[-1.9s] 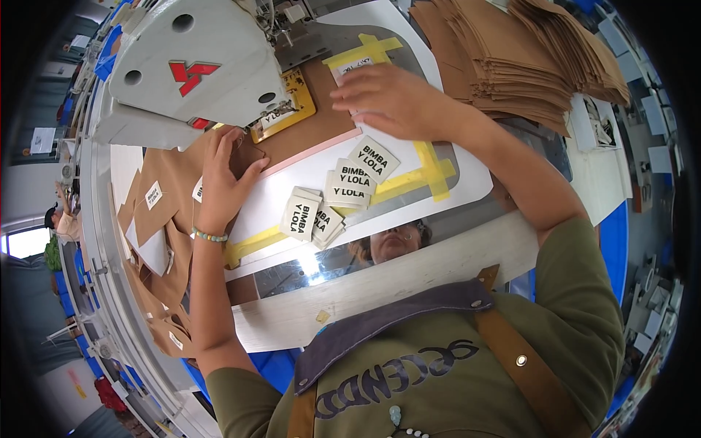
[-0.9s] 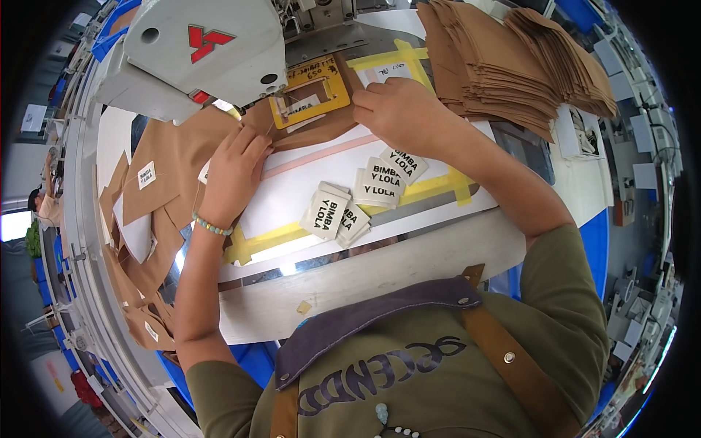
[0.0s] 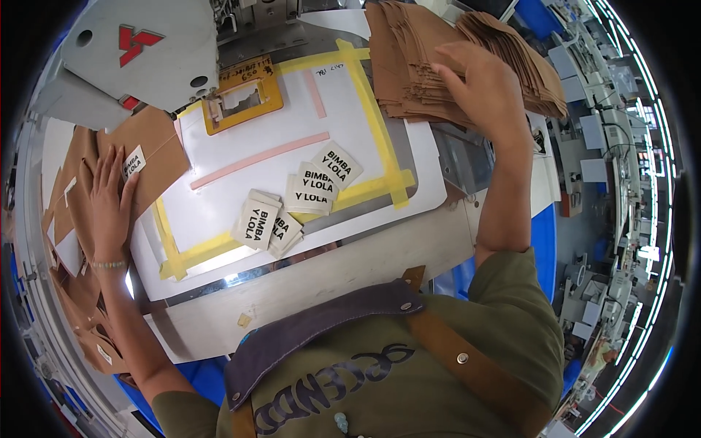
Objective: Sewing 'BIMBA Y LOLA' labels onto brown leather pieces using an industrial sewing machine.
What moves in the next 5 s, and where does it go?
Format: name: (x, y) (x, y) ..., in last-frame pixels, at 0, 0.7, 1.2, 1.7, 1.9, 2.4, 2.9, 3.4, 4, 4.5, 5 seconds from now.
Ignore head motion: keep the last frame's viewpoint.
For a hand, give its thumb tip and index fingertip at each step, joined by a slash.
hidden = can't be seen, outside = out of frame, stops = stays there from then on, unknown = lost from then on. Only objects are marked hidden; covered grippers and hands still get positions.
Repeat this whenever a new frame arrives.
brown leather piece with label: (80, 186) (109, 230) (103, 222) (84, 221) (85, 213) (83, 236) stops
brown leather piece with label: (70, 198) (64, 204) (69, 283) stops
plain brown leather piece: hidden hidden hidden (406, 38) (423, 42) (420, 37) (419, 30) (338, 78) (311, 108) (309, 107) (278, 116)
brown leather piece with folded corner: hidden hidden hidden hidden hidden hidden hidden (418, 37) (394, 45) (410, 32) (415, 35)
left hand: (127, 175)/(116, 150) (73, 229)/(64, 220) (84, 270)/(84, 286) (91, 219)/(78, 205) (91, 213)/(78, 199) (317, 384)/(355, 371) (306, 330)/(337, 353) (287, 170)/(298, 131) (250, 173)/(259, 159) (232, 165)/(237, 153) (203, 174)/(205, 162)
right hand: (439, 65)/(443, 53) (451, 54)/(456, 52) (446, 57)/(453, 56) (437, 58)/(441, 57) (443, 66)/(443, 60) (443, 59)/(438, 54) (445, 29)/(443, 23) (322, 152)/(318, 144) outside (414, 60)/(411, 42) (357, 130)/(359, 103)

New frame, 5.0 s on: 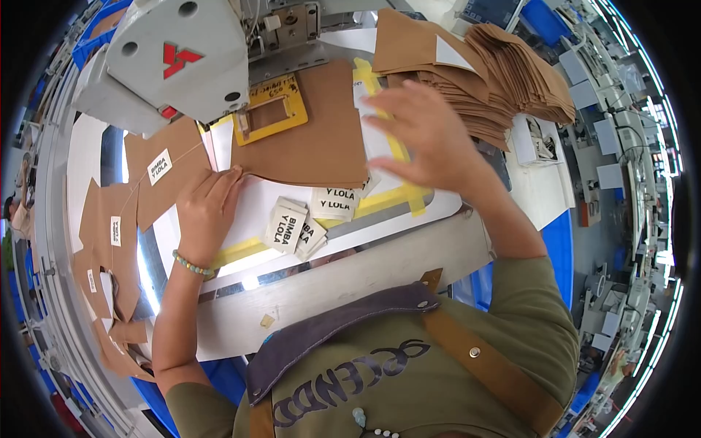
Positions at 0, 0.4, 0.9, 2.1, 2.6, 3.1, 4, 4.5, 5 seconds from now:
brown leather piece with label: (164, 169) (164, 169) (164, 169) (164, 169) (164, 169) (179, 162) (166, 168) stops
brown leather piece with white backing: hidden hidden (287, 128) (282, 129) (279, 130) (287, 147) (287, 137) (282, 134) (277, 136)
plain brown leather piece: (305, 131) (291, 133) (312, 111) (310, 163) (428, 30) (423, 48) stops
left hand: (235, 182)/(237, 171) (245, 196)/(245, 187) (238, 184)/(244, 179) (223, 171)/(235, 173) (216, 206)/(218, 199) (192, 173)/(179, 144) (261, 218)/(269, 196) (239, 199)/(246, 176) (236, 208)/(232, 174)
right hand: (378, 144)/(378, 119) (366, 154)/(363, 150) (365, 127)/(351, 107) (374, 107)/(376, 102) (489, 41)/(488, 39) (435, 104)/(426, 76) (354, 121)/(332, 102) (357, 117)/(325, 102) (347, 169)/(335, 131)

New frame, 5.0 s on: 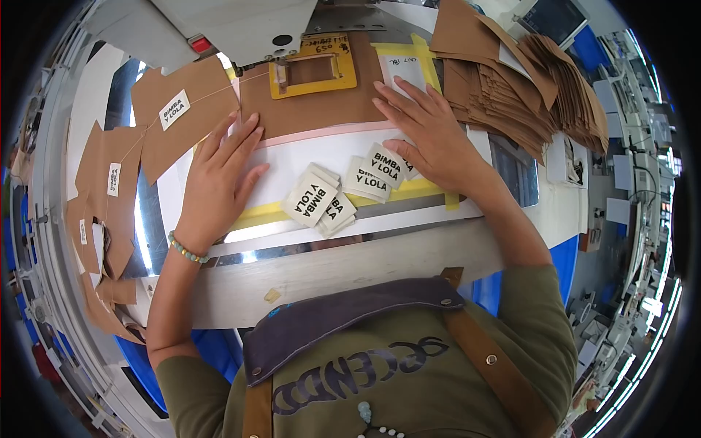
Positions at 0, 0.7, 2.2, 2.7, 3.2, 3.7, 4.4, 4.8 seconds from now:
white BIMBA Y LOLA label: (405, 162) (405, 162) (405, 162) (403, 152) (367, 93) (312, 95) (307, 74) (307, 77)
white BIMBA Y LOLA label: (386, 165) (386, 165) (386, 165) (386, 165) (333, 103) (301, 117) (323, 169) (323, 169)
left hand: (254, 167)/(256, 129) (241, 162)/(243, 117) (248, 175)/(253, 129) (246, 173)/(249, 129) (248, 174)/(256, 133) (286, 133)/(289, 96) (289, 131)/(294, 96) (292, 123)/(299, 84)
right hand: (386, 145)/(379, 102) (396, 135)/(389, 94) (389, 152)/(377, 119) (411, 162)/(414, 140) (396, 112)/(399, 107) (341, 102)/(345, 96) (331, 90)/(336, 81) (333, 104)/(326, 83)

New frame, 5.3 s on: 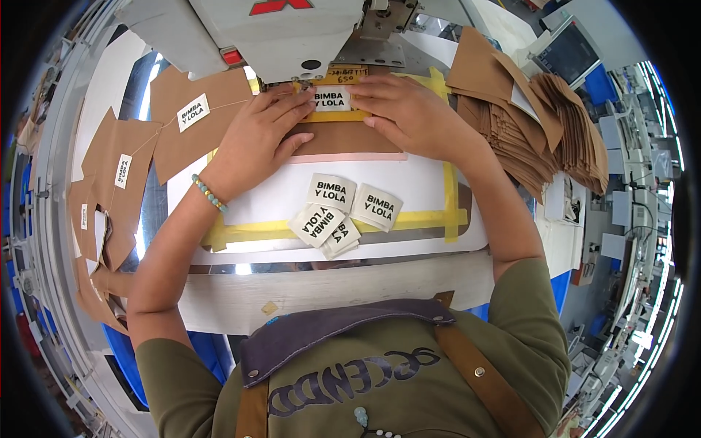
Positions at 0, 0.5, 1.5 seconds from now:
left hand: (306, 137)/(310, 107) (304, 137)/(310, 106) (281, 132)/(287, 105)
right hand: (368, 120)/(355, 99) (340, 130)/(334, 108) (325, 137)/(318, 114)

